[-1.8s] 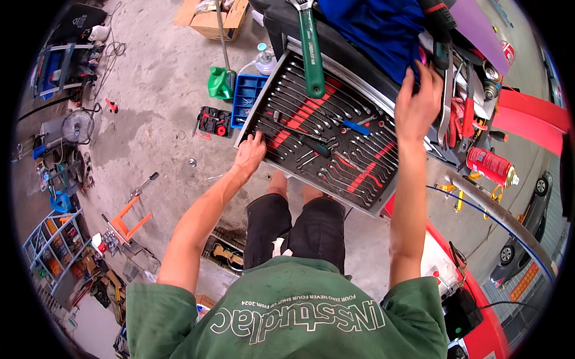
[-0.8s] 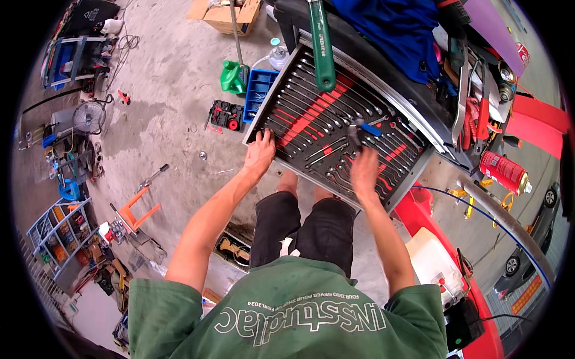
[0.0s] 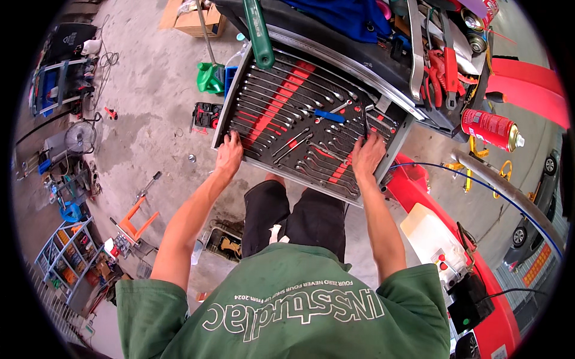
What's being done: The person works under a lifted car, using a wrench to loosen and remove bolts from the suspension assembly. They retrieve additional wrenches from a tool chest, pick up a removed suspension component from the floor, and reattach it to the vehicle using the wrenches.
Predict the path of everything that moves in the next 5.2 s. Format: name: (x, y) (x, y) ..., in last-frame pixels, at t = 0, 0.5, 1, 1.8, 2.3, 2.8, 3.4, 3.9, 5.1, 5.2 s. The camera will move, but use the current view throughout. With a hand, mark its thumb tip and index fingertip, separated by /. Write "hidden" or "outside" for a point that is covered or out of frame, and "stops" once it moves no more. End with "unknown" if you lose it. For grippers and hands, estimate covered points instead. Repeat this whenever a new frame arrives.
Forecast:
ratchet with green and black handle: (366, 127) (368, 139) stops
slim silver wrench: hidden (298, 171) (306, 169) (259, 118) (264, 122) (264, 125) (264, 125) (264, 125) hidden hidden
silver combination wrench: (268, 102) (268, 102) (268, 102) (268, 102) (268, 102) (268, 102) (268, 102) (268, 102) (254, 112) (256, 112)
left hand: (236, 147)/(235, 133) (275, 166)/(279, 160) (283, 173)/(284, 165) (244, 135)/(239, 111) (245, 138)/(243, 112) (245, 136)/(243, 112) (238, 138)/(238, 118) (237, 139)/(238, 120) (248, 140)/(243, 117) unknown
right hand: (364, 137)/(371, 134) (313, 181)/(315, 176) (330, 171)/(332, 172) (276, 129)/(273, 122) (279, 133)/(278, 124) (323, 148)/(324, 139) (316, 149)/(316, 134) (303, 145)/(303, 136) (276, 119)/(273, 113) (276, 117)/(274, 110)

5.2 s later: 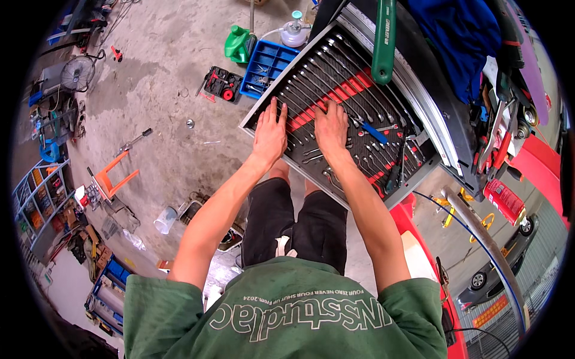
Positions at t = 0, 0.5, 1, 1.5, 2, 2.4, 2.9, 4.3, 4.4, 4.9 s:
silver combination wrench: (305, 106) (300, 124) (283, 135) (274, 144) (295, 180) (281, 217) (278, 203) (209, 247) (199, 247) (174, 230)
silver combination wrench: (313, 101) (313, 101) (316, 102) (316, 144) (324, 148) (313, 99) (301, 120) (207, 235) (199, 234) (175, 226)
right hand: (320, 117)/(320, 108) (312, 134)/(313, 134) (311, 117)/(316, 117) (312, 152)/(312, 156) (324, 154)/(324, 152) (314, 111)/(316, 111) (302, 127)/(302, 129) (221, 243)/(220, 237) (221, 239)/(220, 233) (181, 216)/(192, 224)

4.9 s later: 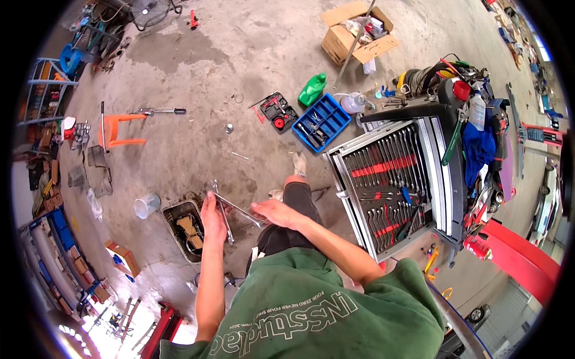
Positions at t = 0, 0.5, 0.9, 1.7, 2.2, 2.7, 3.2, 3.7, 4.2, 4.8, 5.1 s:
tool chest drawer with wrench set: (381, 190) (381, 190) (381, 190) (383, 189) (384, 192) (391, 190) (395, 184) (401, 180) (407, 179) stops
silver combination wrench: (223, 214) (207, 162) (207, 149) (200, 144) (205, 145) (209, 147) (210, 147) (211, 145) (208, 150) (212, 150) (213, 150)
silver combination wrench: (237, 209) (211, 162) (212, 148) (204, 142) (209, 143) (213, 145) (214, 144) (215, 143) (212, 147) stops
left hand: (209, 192)/(216, 195) (200, 150)/(203, 148) (205, 143)/(200, 146) (197, 133)/(203, 135) (201, 134)/(208, 136) (205, 135)/(212, 137) (206, 136)/(213, 138) (207, 134)/(214, 136) (203, 139)/(211, 141) (207, 140)/(214, 141) (208, 140)/(215, 142)
right hand: (254, 202)/(253, 215) (214, 165)/(216, 184) (212, 147)/(210, 165) (333, 162)/(321, 165) (350, 177)/(341, 173) (363, 171)/(350, 167) (375, 164)/(363, 159) (385, 159)/(375, 153) (396, 158)/(381, 151) stops

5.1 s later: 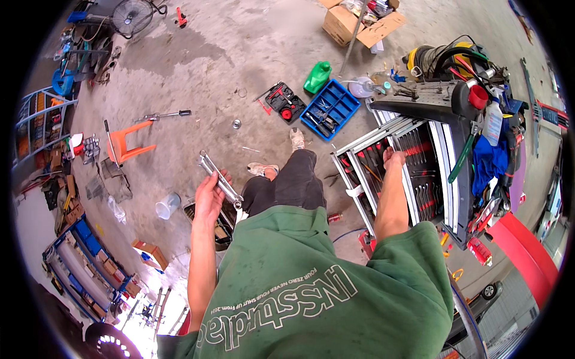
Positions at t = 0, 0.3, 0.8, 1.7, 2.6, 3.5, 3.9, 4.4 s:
silver combination wrench: (220, 180) (219, 182) (222, 177) (155, 167) (82, 115) (65, 104) (66, 102) (82, 92)
silver combination wrench: (223, 177) (221, 177) (225, 172) (153, 162) (82, 112) (65, 103) (66, 101) (83, 91)
left hand: (213, 173)/(220, 171) (213, 171)/(221, 170) (218, 169)/(224, 166) (151, 166)/(155, 162) (81, 114)/(83, 112) (64, 104)/(66, 103) (65, 102)/(67, 101) (82, 90)/(83, 90)
right hand: (407, 152)/(392, 147) (407, 150)/(392, 145) (410, 147)/(395, 147) (241, 82)/(248, 90) (140, 45)/(142, 46) (86, 64)/(88, 64) (93, 66)/(95, 65) (106, 71)/(107, 72)

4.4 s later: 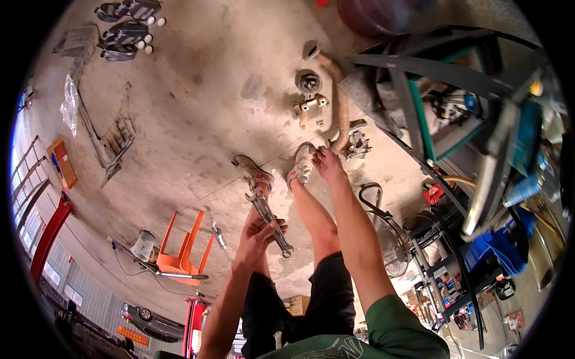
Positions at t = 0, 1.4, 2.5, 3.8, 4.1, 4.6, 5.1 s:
silver combination wrench: (269, 223) (253, 259) outside outside outside (207, 357) (183, 349)
silver combination wrench: (272, 220) (256, 255) outside outside outside (206, 357) (183, 349)
cast metal suspension bracket: (312, 111) (309, 176) outside outside outside outside (174, 346)
left hand: (273, 222)/(275, 218) (258, 256)/(260, 253) outside outside outside (197, 357)/(195, 357) (178, 350)/(176, 348)
right hand: (323, 146)/(319, 148) (323, 185)/(323, 183) outside outside outside outside (170, 353)/(168, 351)

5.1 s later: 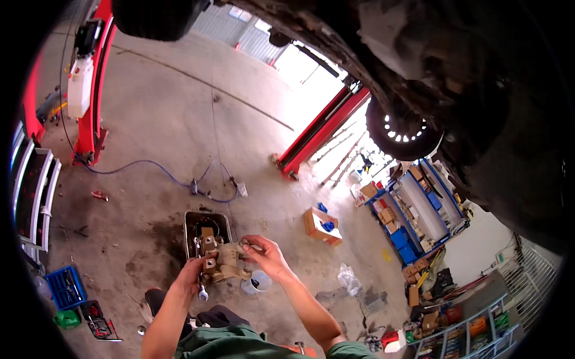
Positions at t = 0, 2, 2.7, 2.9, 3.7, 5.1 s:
silver combination wrench: (200, 269) hidden (241, 194) (242, 188) (239, 201) (241, 192)
silver combination wrench: (203, 269) hidden (241, 193) (242, 187) (239, 200) (241, 191)
cast metal suspension bracket: (225, 258) (255, 212) (231, 196) (232, 189) (225, 202) (229, 194)
left hand: (213, 254)/(217, 257) (256, 207)/(255, 212) (239, 194)/(233, 198) (240, 187)/(234, 193) (236, 199)/(235, 209) (238, 192)/(236, 198)
right hand: (245, 246)/(242, 239) (348, 97)/(353, 88) (372, 30)/(373, 22) (382, 28)/(387, 21) (379, 29)/(381, 21) (384, 23)/(387, 17)

